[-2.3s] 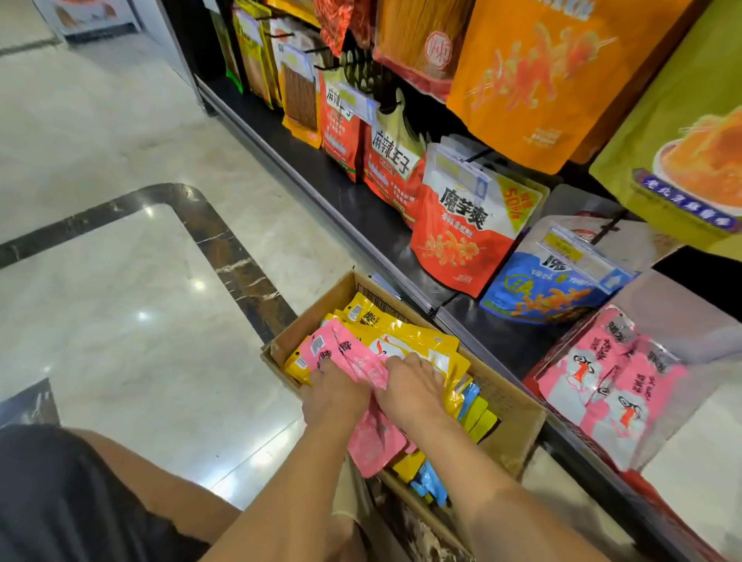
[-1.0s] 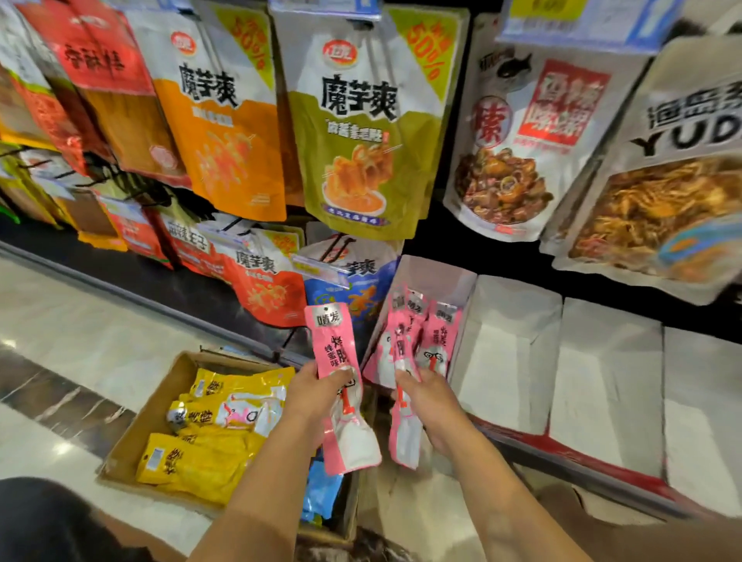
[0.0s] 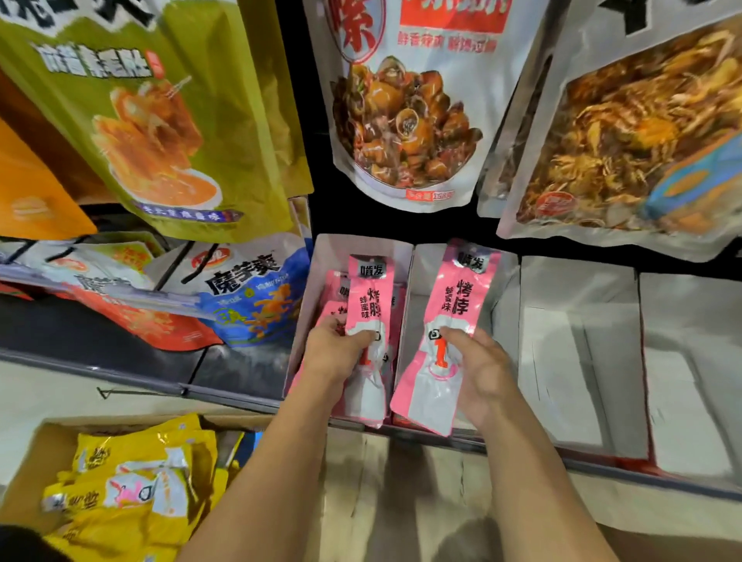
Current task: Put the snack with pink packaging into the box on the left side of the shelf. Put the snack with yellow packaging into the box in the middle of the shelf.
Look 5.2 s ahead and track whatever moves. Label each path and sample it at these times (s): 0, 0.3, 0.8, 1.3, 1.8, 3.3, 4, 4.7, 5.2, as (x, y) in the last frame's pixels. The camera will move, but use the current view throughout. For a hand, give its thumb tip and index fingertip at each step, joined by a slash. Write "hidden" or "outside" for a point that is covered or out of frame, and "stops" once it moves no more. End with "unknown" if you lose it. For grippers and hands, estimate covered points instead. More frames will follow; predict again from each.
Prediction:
pink snack packet: (446, 336) (449, 337) (438, 337) (389, 331) (336, 326) (332, 339) stops
yellow snack packet: outside outside outside outside outside outside outside outside (63, 560)
yellow snack packet: (122, 492) (122, 492) (122, 492) (122, 492) (122, 492) (122, 492) (122, 492) (107, 493) (130, 483)
left hand: (374, 339)/(364, 328) (382, 344)/(371, 335) (379, 340)/(356, 319) (294, 327)/(296, 327) (301, 326)/(304, 334) (200, 406)/(188, 398) (85, 540)/outside (105, 534)/(60, 541) (45, 536)/(52, 514)
right hand: (436, 333)/(435, 321) (439, 333)/(437, 319) (430, 334)/(428, 319) (384, 327)/(381, 313) (330, 324)/(330, 314) (248, 375)/(272, 339) (102, 511)/(116, 459) (124, 496)/(131, 455) (156, 487)/(166, 451)

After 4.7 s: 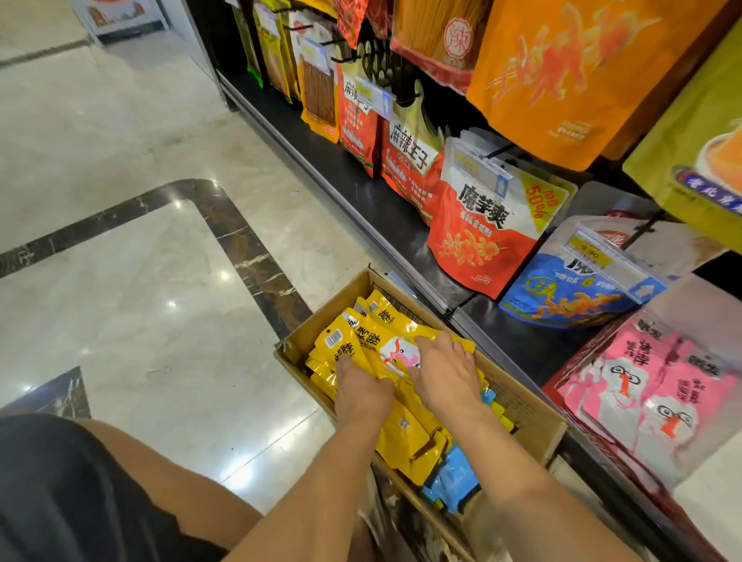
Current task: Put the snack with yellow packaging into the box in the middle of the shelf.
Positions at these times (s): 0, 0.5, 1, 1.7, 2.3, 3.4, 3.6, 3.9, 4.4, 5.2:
yellow snack packet: (365, 388) (389, 378) (408, 374) (525, 420) (723, 521) outside outside outside stops
yellow snack packet: (397, 351) (432, 360) (480, 375) (663, 482) outside outside outside outside outside outside
left hand: (386, 377)/(353, 356) (385, 355)/(379, 341) (417, 355)/(413, 332) (545, 428)/(542, 416) outside outside outside outside outside (733, 426)/(711, 407)
right hand: (408, 363)/(418, 338) (451, 380)/(463, 359) (518, 392)/(523, 396) (683, 505)/(682, 510) outside outside outside outside outside outside

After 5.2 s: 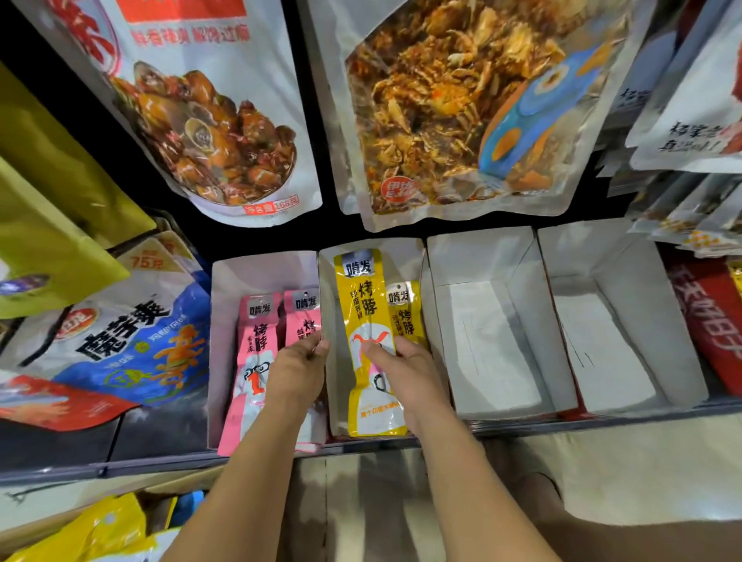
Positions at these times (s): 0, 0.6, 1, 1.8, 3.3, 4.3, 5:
yellow snack packet: (370, 342) (356, 357) (357, 360) (360, 353) stops
yellow snack packet: hidden hidden hidden hidden outside outside (177, 528)
yellow snack packet: hidden hidden hidden outside outside (128, 532) (326, 429)
left hand: (325, 342)/(318, 334) (326, 340)/(321, 332) (325, 350)/(323, 336) outside outside outside (202, 493)/(202, 486)
right hand: (362, 341)/(363, 343) (353, 355)/(364, 356) (365, 364)/(376, 356) (169, 506)/(180, 450) outside/(113, 537) (138, 533)/(156, 514) (323, 410)/(322, 421)

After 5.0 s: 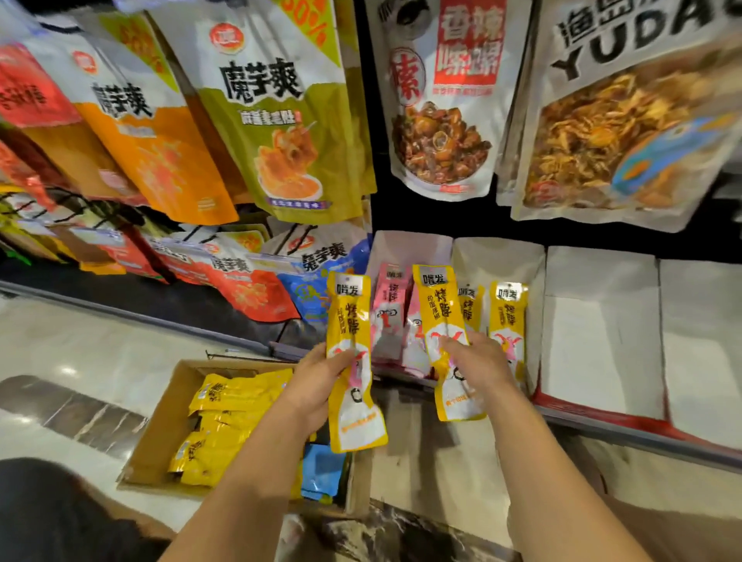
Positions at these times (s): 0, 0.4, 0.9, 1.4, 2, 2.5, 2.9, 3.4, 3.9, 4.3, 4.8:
yellow snack packet: (351, 362) (427, 332) (491, 327) (504, 339) (503, 332) stops
yellow snack packet: (446, 342) (516, 332) (562, 327) (568, 331) (527, 313) (470, 318) (460, 329) stops
left hand: (362, 353)/(363, 350) (427, 329)/(432, 328) (488, 327)/(491, 327) (499, 331)/(484, 319) (474, 286)/(466, 279) (441, 297)/(439, 289) (438, 298)/(440, 292) (439, 309)/(437, 297) (355, 346)/(340, 334) (253, 413)/(235, 404) (231, 436)/(195, 455)
right hand: (443, 334)/(443, 339) (503, 328)/(510, 339) (549, 319)/(549, 339) (555, 324)/(559, 340) (523, 304)/(521, 318) (471, 311)/(474, 323) (464, 323)/(472, 328) (461, 324)/(482, 322) (394, 341)/(406, 310) (305, 379)/(312, 345) (239, 408)/(242, 370)

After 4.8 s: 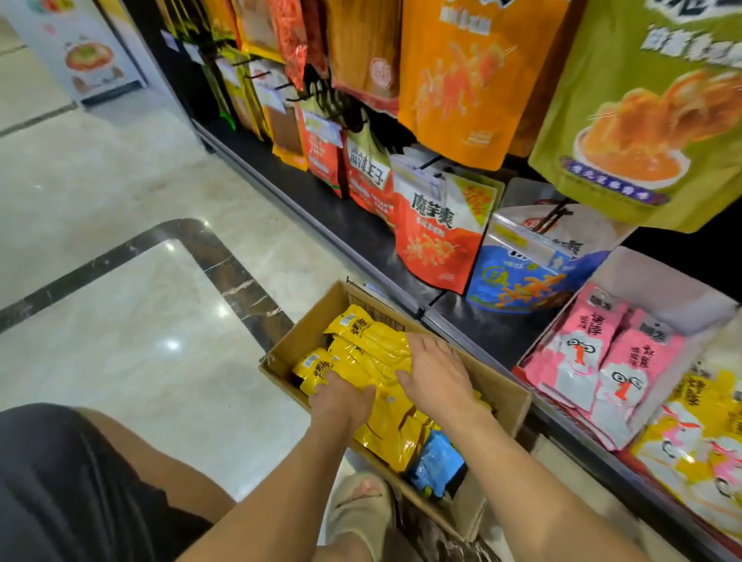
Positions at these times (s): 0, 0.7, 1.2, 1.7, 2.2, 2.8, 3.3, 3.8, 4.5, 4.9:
yellow snack packet: (354, 400) (348, 389) (349, 386) (410, 351) (536, 378) (671, 416) (644, 398) (685, 413) outside outside
yellow snack packet: (383, 342) (388, 345) (409, 345) (499, 376) (643, 403) outside (689, 419) stops
left hand: (372, 383)/(330, 377) (385, 391)/(326, 384) (351, 377)/(342, 378) (425, 335)/(410, 331) (547, 377)/(547, 372) (679, 418)/(691, 420) (651, 398)/(656, 396) (694, 412)/(698, 408) outside outside/(732, 418)
right hand: (396, 365)/(409, 327) (398, 362)/(411, 340) (418, 357)/(420, 348) (495, 395)/(493, 397) (644, 397)/(623, 394) outside (702, 418)/(698, 432) outside outside outside

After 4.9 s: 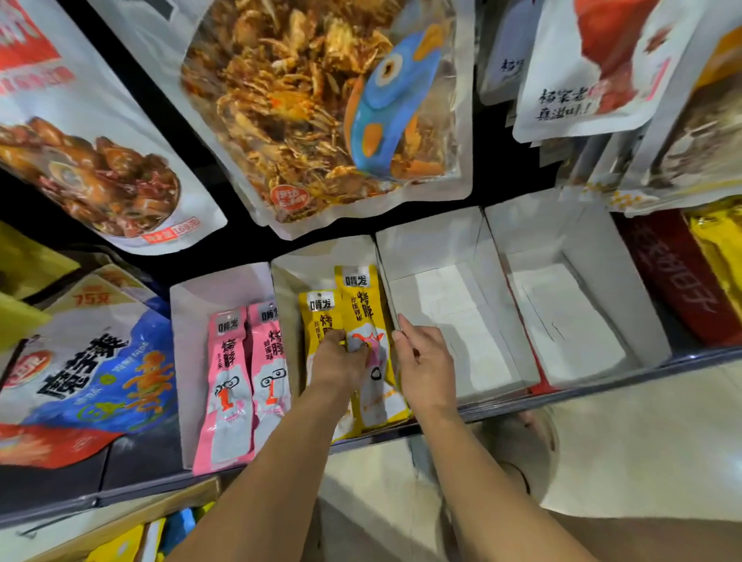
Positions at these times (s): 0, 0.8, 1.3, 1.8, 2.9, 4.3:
yellow snack packet: hidden hidden hidden hidden outside (196, 483)
left hand: (364, 343)/(344, 329) (326, 359)/(320, 345) (153, 485)/(143, 479) outside outside outside/(78, 559)
right hand: (400, 332)/(400, 316) (398, 332)/(398, 317) (308, 392)/(332, 360) (113, 550)/(132, 493) outside (180, 490)/(184, 484)

